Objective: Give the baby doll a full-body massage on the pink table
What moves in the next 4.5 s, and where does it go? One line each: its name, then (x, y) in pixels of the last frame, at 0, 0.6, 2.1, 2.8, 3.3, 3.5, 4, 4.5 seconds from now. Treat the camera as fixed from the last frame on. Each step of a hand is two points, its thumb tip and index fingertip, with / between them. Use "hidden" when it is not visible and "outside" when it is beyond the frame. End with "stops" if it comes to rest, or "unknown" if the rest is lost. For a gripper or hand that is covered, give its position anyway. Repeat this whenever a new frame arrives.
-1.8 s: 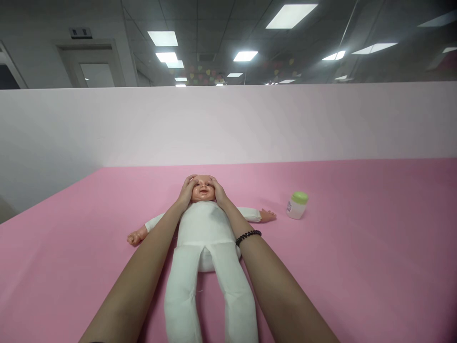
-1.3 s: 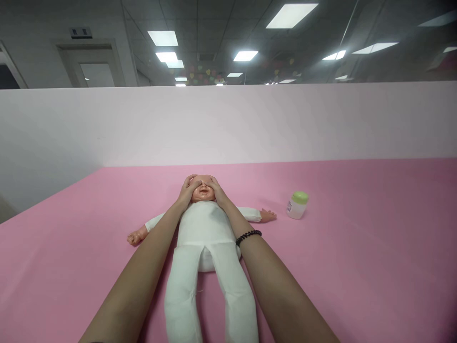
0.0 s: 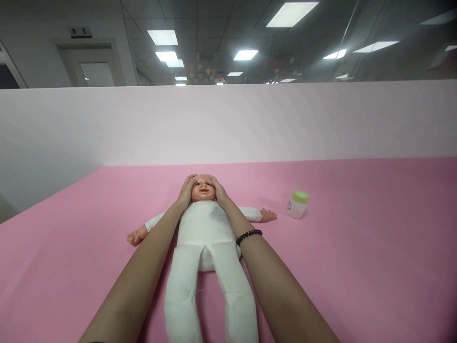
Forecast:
left hand: (197, 179)/(197, 175) (205, 198)/(197, 174) stops
right hand: (208, 181)/(206, 175) (207, 198)/(208, 172) stops

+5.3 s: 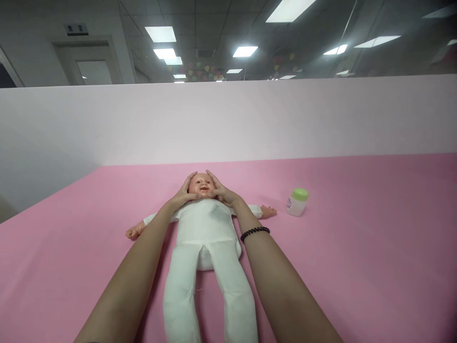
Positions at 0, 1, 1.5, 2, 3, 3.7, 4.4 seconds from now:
small clear bottle with green cap: (297, 202) (297, 202) (297, 202) (297, 202) (297, 202) (254, 230) (254, 234)
left hand: (202, 196)/(197, 172) (201, 196)/(197, 173) (192, 178)/(194, 171) unknown
right hand: (208, 195)/(207, 171) (208, 195)/(207, 171) (211, 173)/(204, 177) (212, 179)/(208, 182) (289, 184)/(297, 180) (246, 216)/(251, 222) (243, 224)/(234, 205)

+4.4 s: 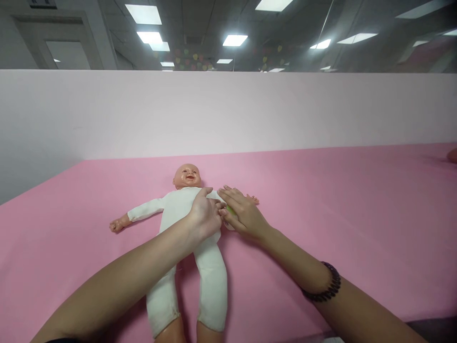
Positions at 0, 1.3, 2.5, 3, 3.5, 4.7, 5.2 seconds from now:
small clear bottle with green cap: (231, 218) (258, 204) (278, 198) stops
left hand: (214, 189)/(226, 192) (179, 163)/(192, 166) (172, 152)/(184, 128) unknown
right hand: (221, 210)/(214, 194) (254, 191)/(261, 197) (183, 144)/(185, 106) unknown

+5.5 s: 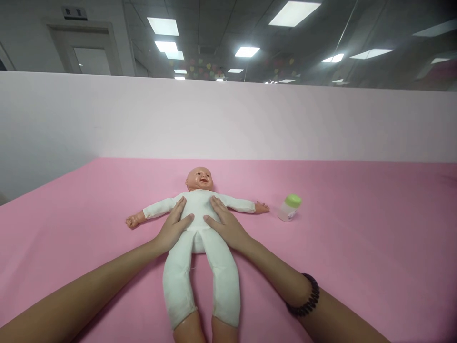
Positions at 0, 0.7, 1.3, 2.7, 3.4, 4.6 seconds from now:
left hand: (192, 214)/(185, 198) (197, 221)/(200, 203) (188, 217)/(194, 214) (194, 225)/(202, 207) (186, 221)/(199, 217) (192, 223)/(203, 214)
right hand: (204, 216)/(210, 198) (203, 219)/(199, 202) (212, 216)/(205, 212) (204, 221)/(200, 204) (209, 219)/(205, 214) (206, 221)/(197, 209)

